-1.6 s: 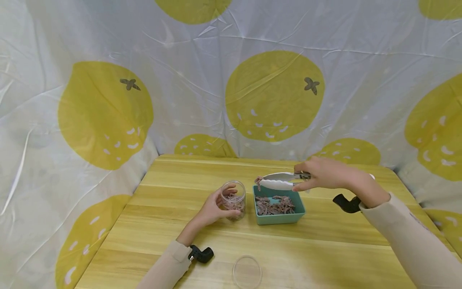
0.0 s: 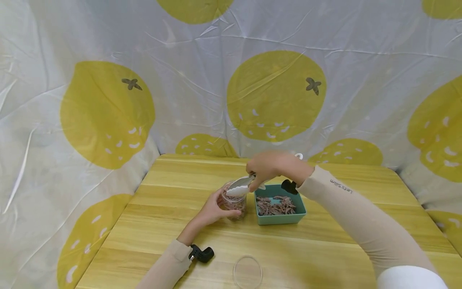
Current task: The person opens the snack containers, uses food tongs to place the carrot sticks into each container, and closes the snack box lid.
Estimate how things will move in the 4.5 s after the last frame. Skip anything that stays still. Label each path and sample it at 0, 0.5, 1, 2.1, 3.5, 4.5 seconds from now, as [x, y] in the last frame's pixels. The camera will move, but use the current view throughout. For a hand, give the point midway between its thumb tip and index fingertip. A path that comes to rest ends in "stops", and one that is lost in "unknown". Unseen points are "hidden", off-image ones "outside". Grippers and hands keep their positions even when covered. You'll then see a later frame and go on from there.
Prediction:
white-tipped metal food tongs: [256, 176] [255, 175] [266, 169] [301, 185] [293, 199] [300, 197]
right hand: [250, 187] [247, 186] [255, 180] [289, 195] [283, 205] [289, 206]

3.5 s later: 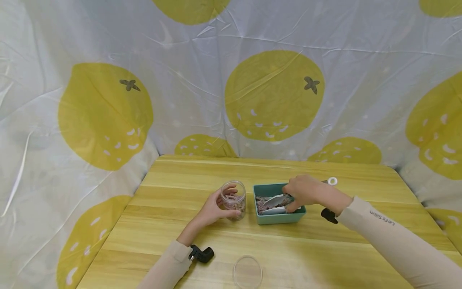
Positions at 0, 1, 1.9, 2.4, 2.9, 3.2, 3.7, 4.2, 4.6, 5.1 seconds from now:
white-tipped metal food tongs: [292, 198] [299, 196] [307, 189] [309, 181] [297, 169] [283, 168] [270, 170] [261, 172] [257, 173] [250, 176]
bunch of brownish carrot sticks: hidden [263, 205] [266, 199] [265, 190] [251, 179] [239, 181] [231, 186] [227, 191] [227, 193] [226, 195]
right hand: [282, 204] [288, 205] [293, 197] [295, 191] [283, 180] [269, 179] [259, 181] [253, 184] [251, 184] [245, 186]

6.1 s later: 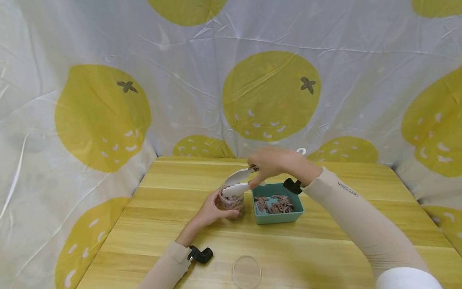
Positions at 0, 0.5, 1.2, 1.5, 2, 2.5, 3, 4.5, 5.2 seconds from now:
white-tipped metal food tongs: [258, 173] [274, 171] [316, 173] [332, 178] [350, 199] [357, 208] [359, 214] stops
right hand: [249, 183] [257, 173] [300, 169] [320, 178] [338, 196] [344, 206] [348, 212] [351, 195] [316, 201]

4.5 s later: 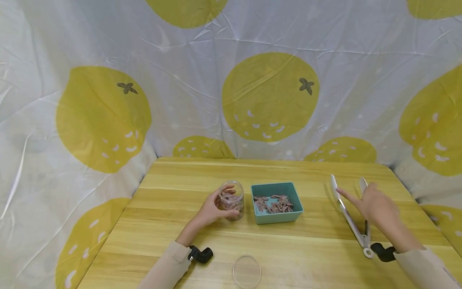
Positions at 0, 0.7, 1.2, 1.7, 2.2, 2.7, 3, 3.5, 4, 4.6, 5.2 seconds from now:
clear round plastic lid: [247, 272] [247, 272] [247, 272] [247, 272] [246, 272] [246, 272] [247, 272] [250, 256] [253, 222] [252, 193] [240, 189]
right hand: [350, 195] [315, 201] [274, 233] [240, 267] [235, 272] [235, 275] [235, 276] [241, 259] [243, 223] [243, 193] [232, 189]

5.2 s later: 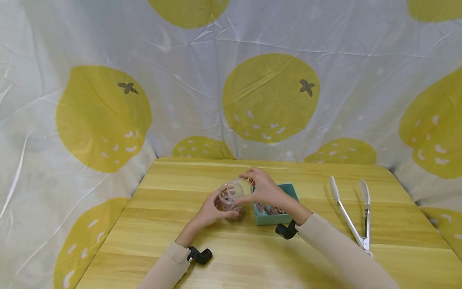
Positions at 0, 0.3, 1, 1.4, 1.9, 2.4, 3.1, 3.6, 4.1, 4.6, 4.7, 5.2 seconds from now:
clear round plastic lid: [240, 190] [233, 192] stops
right hand: [232, 189] [227, 190] [222, 192] stops

